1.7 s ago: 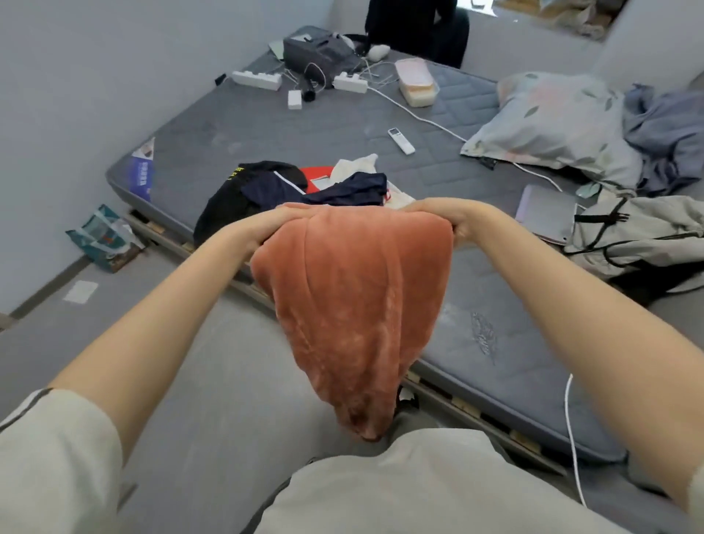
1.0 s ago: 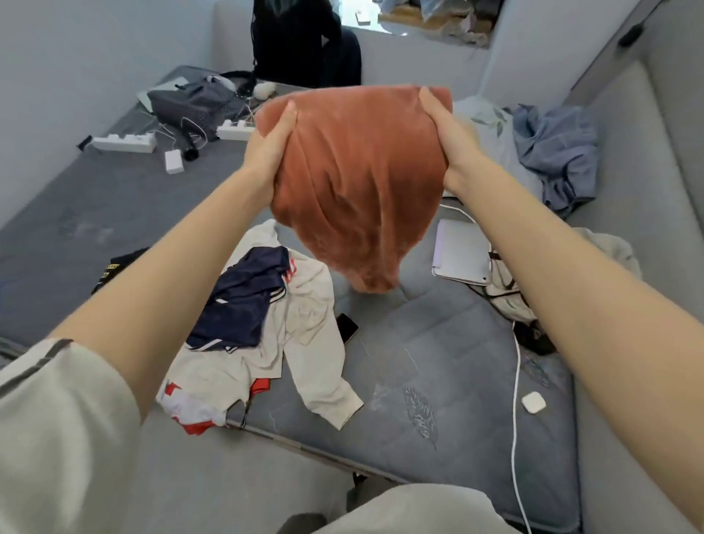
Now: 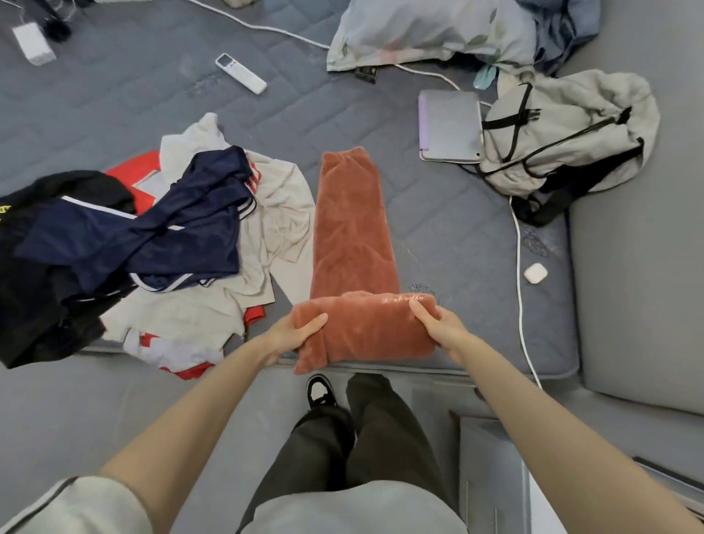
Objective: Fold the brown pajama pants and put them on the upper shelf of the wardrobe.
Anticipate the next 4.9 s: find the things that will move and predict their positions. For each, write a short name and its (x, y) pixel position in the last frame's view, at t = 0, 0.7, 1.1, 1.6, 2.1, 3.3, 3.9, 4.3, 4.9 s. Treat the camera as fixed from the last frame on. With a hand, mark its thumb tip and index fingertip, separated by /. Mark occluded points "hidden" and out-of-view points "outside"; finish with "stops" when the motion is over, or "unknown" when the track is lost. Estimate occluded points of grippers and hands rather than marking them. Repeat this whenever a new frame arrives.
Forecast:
brown fleece pajama pants: (357, 288) (352, 255) (354, 247) (353, 257) (351, 256) (358, 257) (368, 236) (366, 241) (360, 239)
left hand: (328, 316)/(321, 313) (316, 247)/(312, 266) (333, 261)/(323, 254) (324, 268)/(315, 272) (352, 325)/(345, 277) (325, 225)/(309, 210) (363, 206)/(331, 196) (353, 218)/(320, 231) (338, 215)/(319, 227)
right hand: (407, 300)/(408, 307) (389, 252)/(396, 270) (379, 264)/(386, 266) (390, 268)/(404, 275) (356, 325)/(360, 279) (391, 240)/(393, 226) (385, 219)/(405, 225) (380, 222)/(393, 236) (374, 212)/(385, 218)

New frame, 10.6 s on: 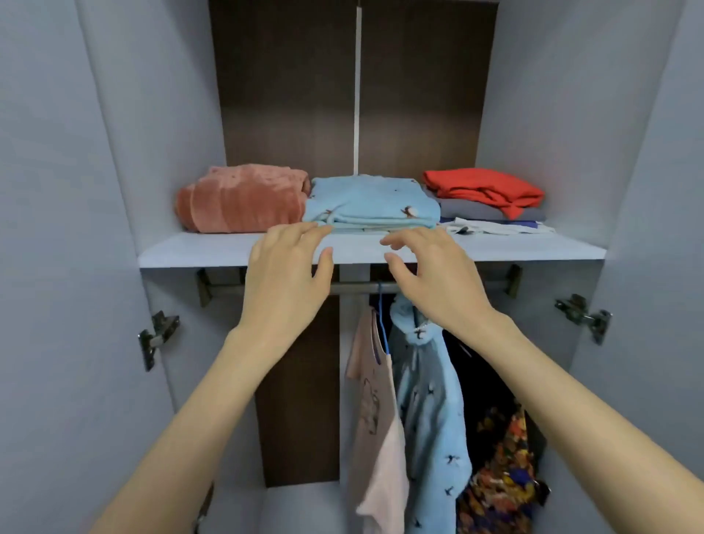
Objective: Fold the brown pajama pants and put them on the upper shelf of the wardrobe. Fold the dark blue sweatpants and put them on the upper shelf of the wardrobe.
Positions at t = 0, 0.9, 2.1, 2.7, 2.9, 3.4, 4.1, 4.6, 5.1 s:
left hand: (325, 246)/(326, 223) outside unknown
right hand: (390, 251)/(383, 240) outside unknown

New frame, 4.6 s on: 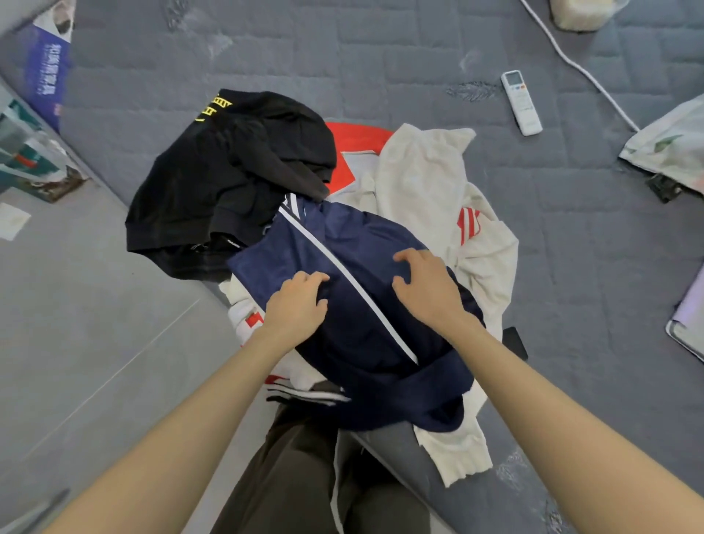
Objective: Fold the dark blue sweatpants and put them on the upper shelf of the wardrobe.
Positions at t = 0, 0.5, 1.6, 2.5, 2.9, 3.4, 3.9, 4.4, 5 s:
dark blue sweatpants with white stripes: (363, 314) (344, 308) (313, 517) hidden hidden hidden hidden hidden hidden
left hand: (324, 294)/(325, 271) (277, 252)/(281, 231) outside unknown
right hand: (398, 275)/(397, 253) (343, 237)/(356, 220) (310, 476)/(301, 489) unknown

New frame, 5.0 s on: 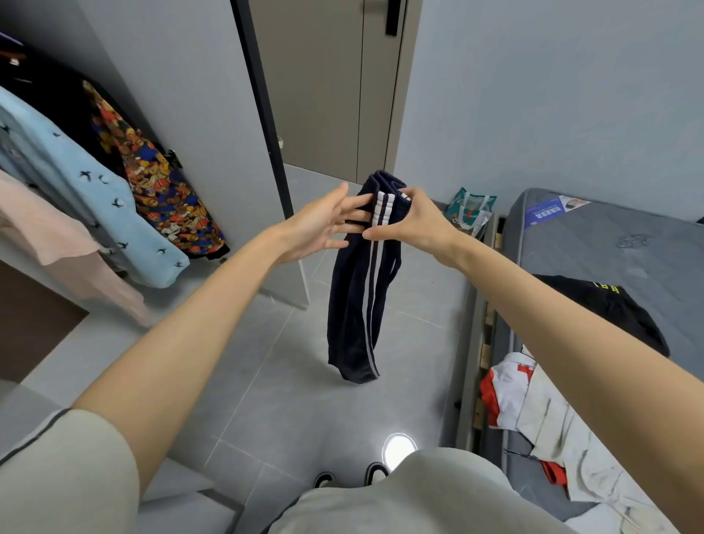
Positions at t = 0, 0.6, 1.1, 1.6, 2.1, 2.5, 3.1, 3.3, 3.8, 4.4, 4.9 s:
dark blue sweatpants with white stripes: (363, 275) (366, 268) (361, 260) (389, 265) (372, 300) (363, 296) (358, 304) (352, 310) (355, 325) (444, 400) (631, 375)
left hand: (349, 186)/(373, 199) (356, 194)/(348, 187) (341, 187)/(323, 169) (380, 244)/(376, 236) (365, 221)/(362, 222) (339, 227)/(317, 235) (347, 261)/(349, 267) (327, 285)/(322, 268) (340, 275)/(340, 270) (460, 347)/(452, 348) (687, 256)/(667, 252)
right hand: (363, 234)/(390, 198) (396, 197)/(385, 195) (416, 156)/(396, 171) (454, 153)/(427, 178) (414, 256)/(408, 249) (406, 255)/(413, 219) (399, 276)/(397, 251) (404, 270)/(399, 257) (415, 291)/(422, 287) (512, 401)/(502, 406) outside

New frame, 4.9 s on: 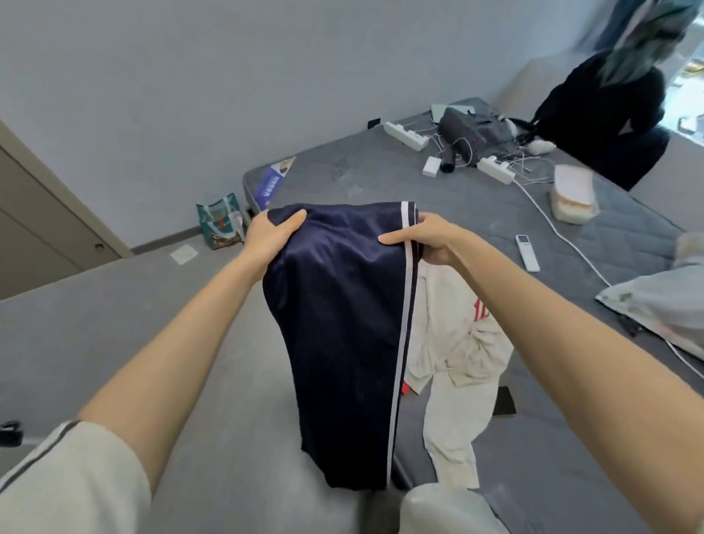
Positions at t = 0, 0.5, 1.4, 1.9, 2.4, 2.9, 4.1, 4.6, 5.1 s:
dark blue sweatpants with white stripes: (343, 325) (334, 111) (412, 340) (452, 393) (450, 410) (427, 398) (428, 395) (433, 397) (438, 398)
left hand: (305, 211)/(296, 212) outside (443, 353)/(432, 345) (524, 463)/(488, 439) (468, 464)/(457, 464) (426, 446)/(408, 428) (477, 499)/(459, 448) (464, 486)/(464, 452) (439, 430)/(443, 429)
right hand: (380, 244)/(382, 231) (384, 25)/outside (509, 334)/(481, 326) (577, 435)/(546, 428) (545, 441)/(531, 427) (500, 428)/(501, 411) (493, 432)/(521, 434) (501, 444)/(504, 444) (486, 397)/(493, 403)

